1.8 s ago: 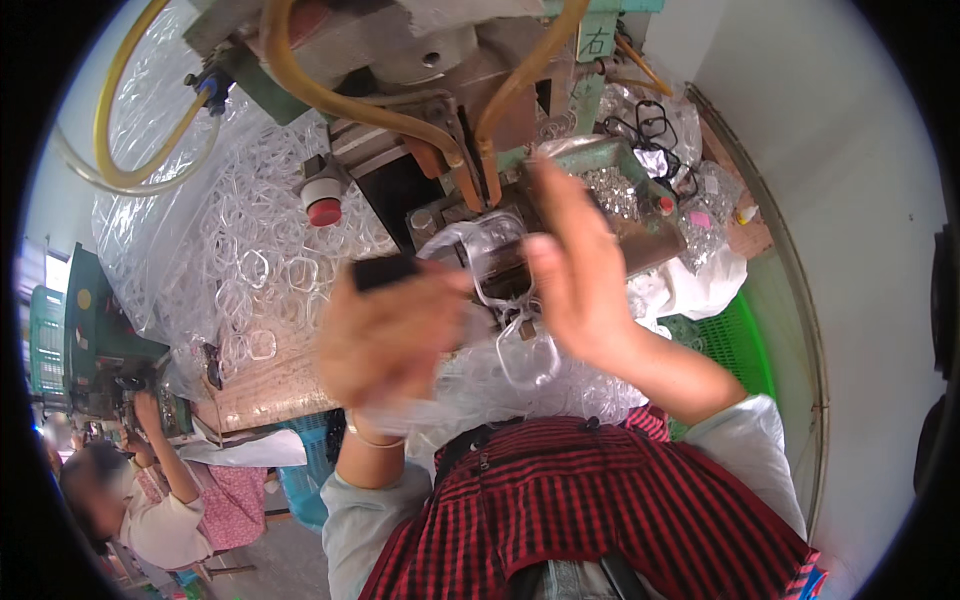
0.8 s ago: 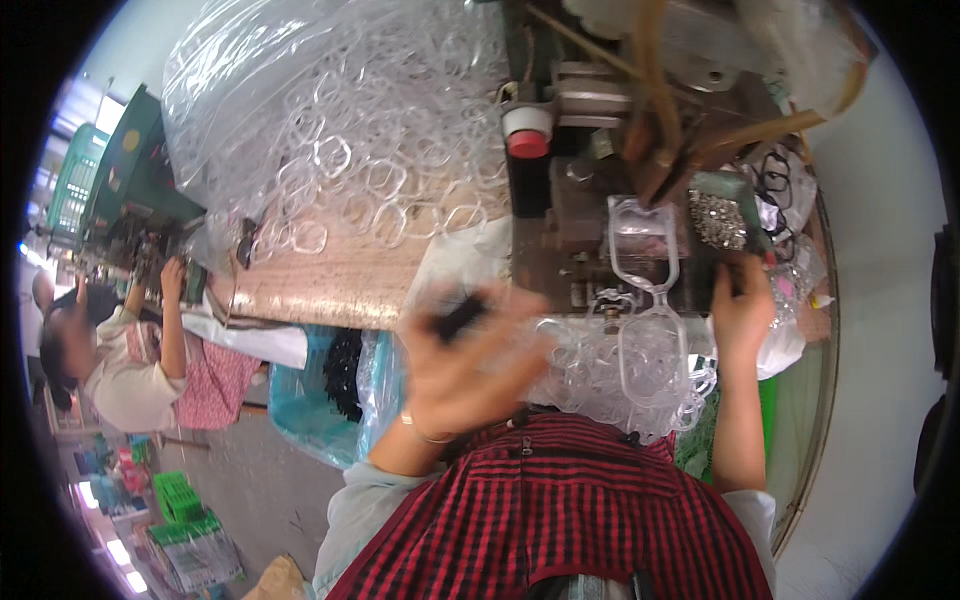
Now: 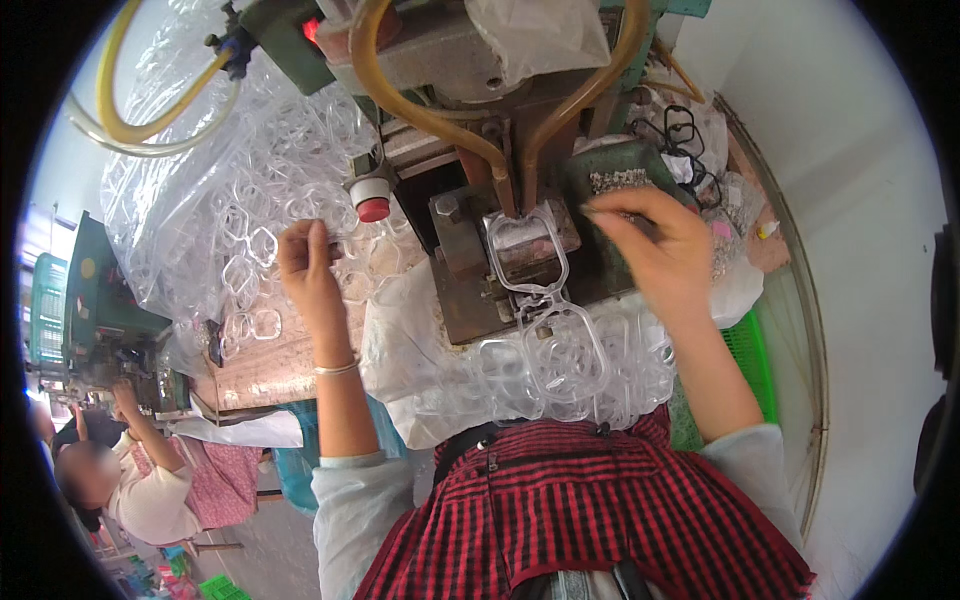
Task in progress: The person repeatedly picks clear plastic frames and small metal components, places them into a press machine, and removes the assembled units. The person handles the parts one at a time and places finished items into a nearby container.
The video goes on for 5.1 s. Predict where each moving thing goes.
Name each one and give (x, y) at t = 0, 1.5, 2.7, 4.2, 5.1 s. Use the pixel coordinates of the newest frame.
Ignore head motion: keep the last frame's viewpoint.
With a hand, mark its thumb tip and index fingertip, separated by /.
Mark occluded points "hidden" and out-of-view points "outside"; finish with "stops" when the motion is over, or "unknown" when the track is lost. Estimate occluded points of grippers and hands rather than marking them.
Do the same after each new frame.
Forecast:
clear plastic eyeglass frame: hidden hidden (350, 286) (345, 209) (551, 294)
left hand: (319, 229)/(323, 230) (540, 336)/(556, 310) (338, 265)/(341, 262) (306, 232)/(309, 180) (527, 328)/(564, 305)
right hand: (601, 220)/(604, 203) (635, 244)/(641, 230) (539, 205)/(555, 153) (523, 213)/(539, 163) (656, 230)/(655, 217)

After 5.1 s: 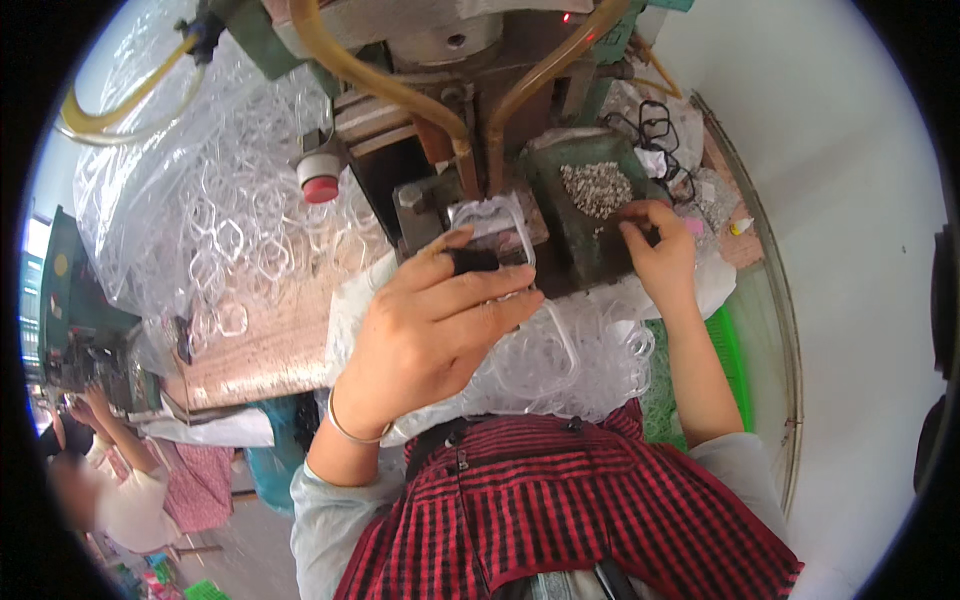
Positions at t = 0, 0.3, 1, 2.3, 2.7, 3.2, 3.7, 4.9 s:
clear plastic eyeglass frame: hidden hidden (297, 237) (379, 332) (510, 292) (511, 290) (529, 290) (529, 290)
left hand: (492, 324)/(530, 301) (495, 343)/(520, 320) (300, 241)/(290, 231) (412, 330)/(421, 312) (527, 279)/(548, 299) (522, 273)/(548, 289) (253, 325)/(251, 316) (247, 249)/(261, 191)
right hand: (627, 224)/(626, 211) (605, 230)/(606, 220) (621, 231)/(624, 223) (525, 250)/(525, 175) (604, 237)/(600, 213) (607, 232)/(611, 220) (612, 207)/(609, 192) (499, 198)/(512, 146)

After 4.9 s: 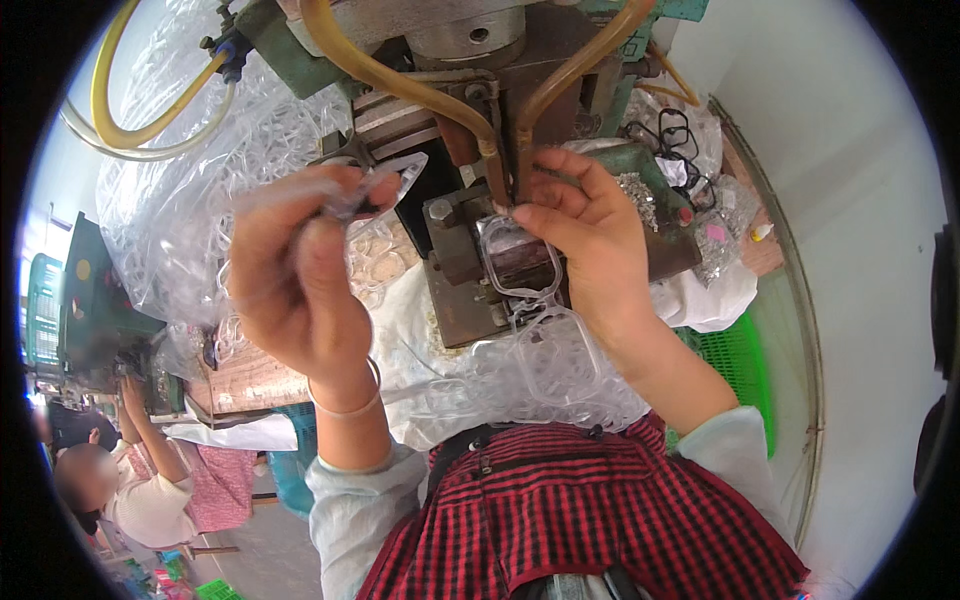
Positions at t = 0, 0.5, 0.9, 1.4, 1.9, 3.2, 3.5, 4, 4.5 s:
clear plastic eyeglass frame: (333, 204) (532, 300) (538, 300) (547, 279) stops
bunch of clear eyeglass frames: (555, 382) (555, 382) (555, 382) (555, 382) (555, 382) (555, 382) (555, 382) (555, 382) (657, 415)
left hand: (292, 260)/(303, 205) (544, 328)/(558, 307) (549, 327)/(561, 303) (306, 245)/(302, 226) (359, 210)/(351, 206) (532, 334)/(549, 324) (538, 321)/(559, 301) (439, 424)/(421, 384) (615, 440)/(633, 397)
right hand: (527, 212)/(537, 160) (639, 228)/(627, 216) (632, 244)/(634, 234) (634, 213)/(632, 198) (644, 246)/(643, 234) (636, 227)/(634, 205) (665, 205)/(664, 190) (626, 253)/(631, 244) (640, 226)/(639, 212)

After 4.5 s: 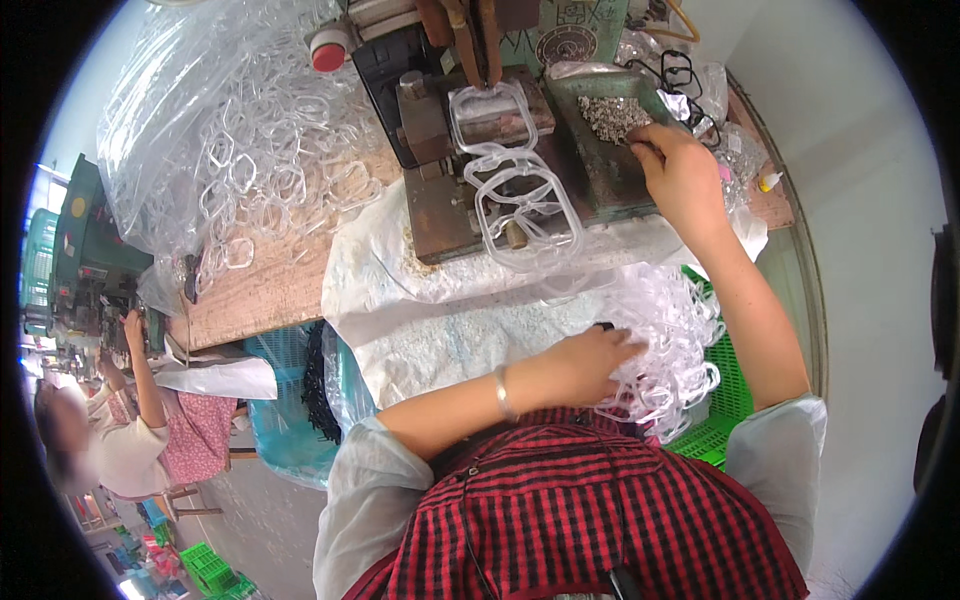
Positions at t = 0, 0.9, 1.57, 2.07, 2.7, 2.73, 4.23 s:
clear plastic eyeglass frame: (510, 160) (490, 240) (319, 56) (519, 170) (530, 187) (530, 187) (516, 189)
bunch of clear eyeglass frames: (657, 352) (609, 313) stops
small metal hinge: hidden (517, 66) (504, 83) hidden hidden hidden hidden
left hand: (606, 391)/(629, 343) (487, 302)/(482, 284) (287, 91)/(302, 53) (504, 208)/(536, 184) (520, 297)/(502, 222) (513, 312)/(498, 232) (292, 79)/(311, 68)
right hand: (643, 148)/(642, 134) (545, 96)/(540, 72) (505, 94)/(511, 45) (642, 153)/(628, 127) (636, 167)/(641, 156) (642, 167)/(645, 157) (519, 111)/(525, 57)

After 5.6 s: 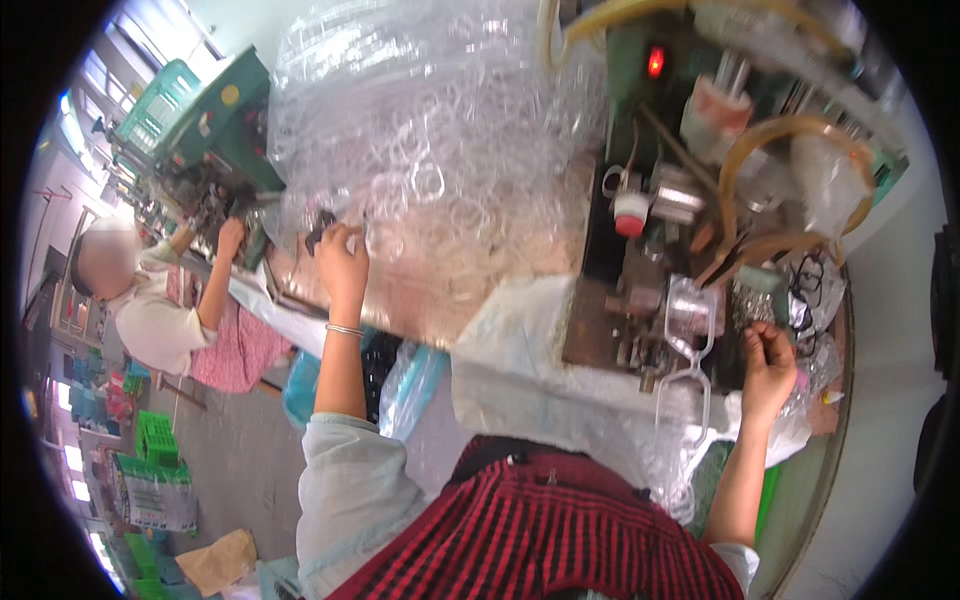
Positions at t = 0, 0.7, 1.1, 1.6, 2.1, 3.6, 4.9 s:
clear plastic eyeglass frame: hidden (419, 207) (553, 246) (632, 310) (677, 358) (676, 361) hidden
small metal hinge: hidden (728, 277) (705, 277) hidden hidden hidden hidden
left hand: (363, 243)/(360, 233) (441, 200)/(451, 187) (601, 242)/(617, 223) (657, 312)/(665, 301) (668, 379)/(695, 376) (436, 231)/(437, 220) (703, 353)/(708, 368)
right hand: (754, 337)/(755, 335) (731, 288)/(742, 267) (708, 283)/(727, 243) (692, 319)/(740, 264) (789, 325)/(791, 315) (709, 286)/(737, 255) (783, 332)/(788, 319)

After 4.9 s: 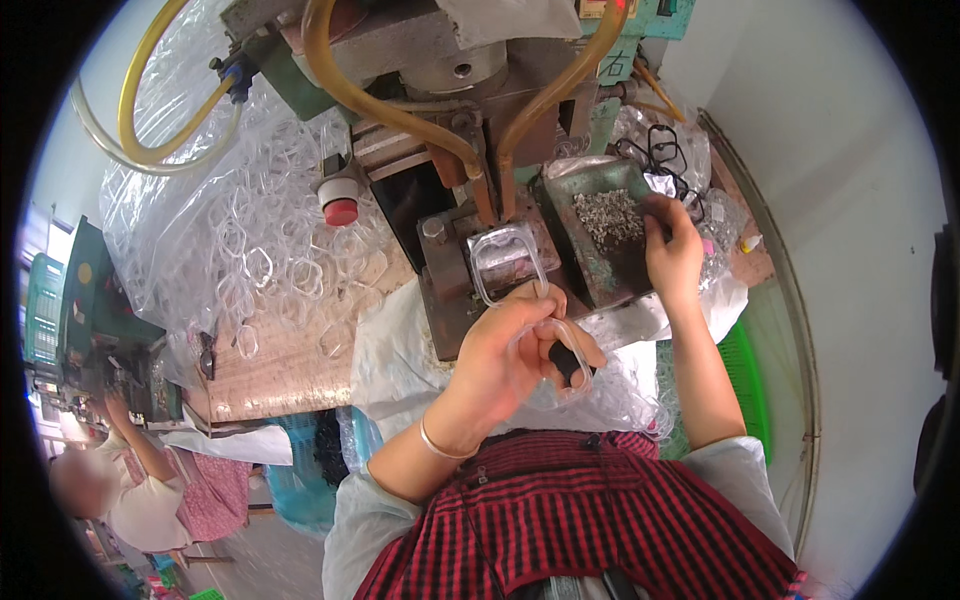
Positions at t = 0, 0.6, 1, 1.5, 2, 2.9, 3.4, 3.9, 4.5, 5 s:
clear plastic eyeglass frame: hidden hidden hidden (319, 326) (288, 350) (317, 285) (333, 239) (520, 315) (537, 317) (560, 304)
small metal hinge: hidden hidden hidden hidden hidden (567, 216) (496, 231) hidden hidden hidden
left hand: (542, 299)/(561, 308) (338, 345)/(332, 336) (327, 343)/(344, 335) (314, 310)/(329, 313) (288, 347)/(290, 329) (291, 315)/(323, 256) (297, 247)/(311, 209) (520, 347)/(540, 335) (521, 357)/(547, 337) (355, 291)/(359, 273)
right hand: (651, 216)/(649, 201) (635, 245)/(636, 234) (649, 254)/(647, 243) (622, 250)/(621, 241) (619, 257)/(619, 249) (579, 226)/(571, 215) (497, 241)/(518, 189) (586, 216)/(577, 191) (635, 263)/(637, 248) (616, 226)/(612, 217)

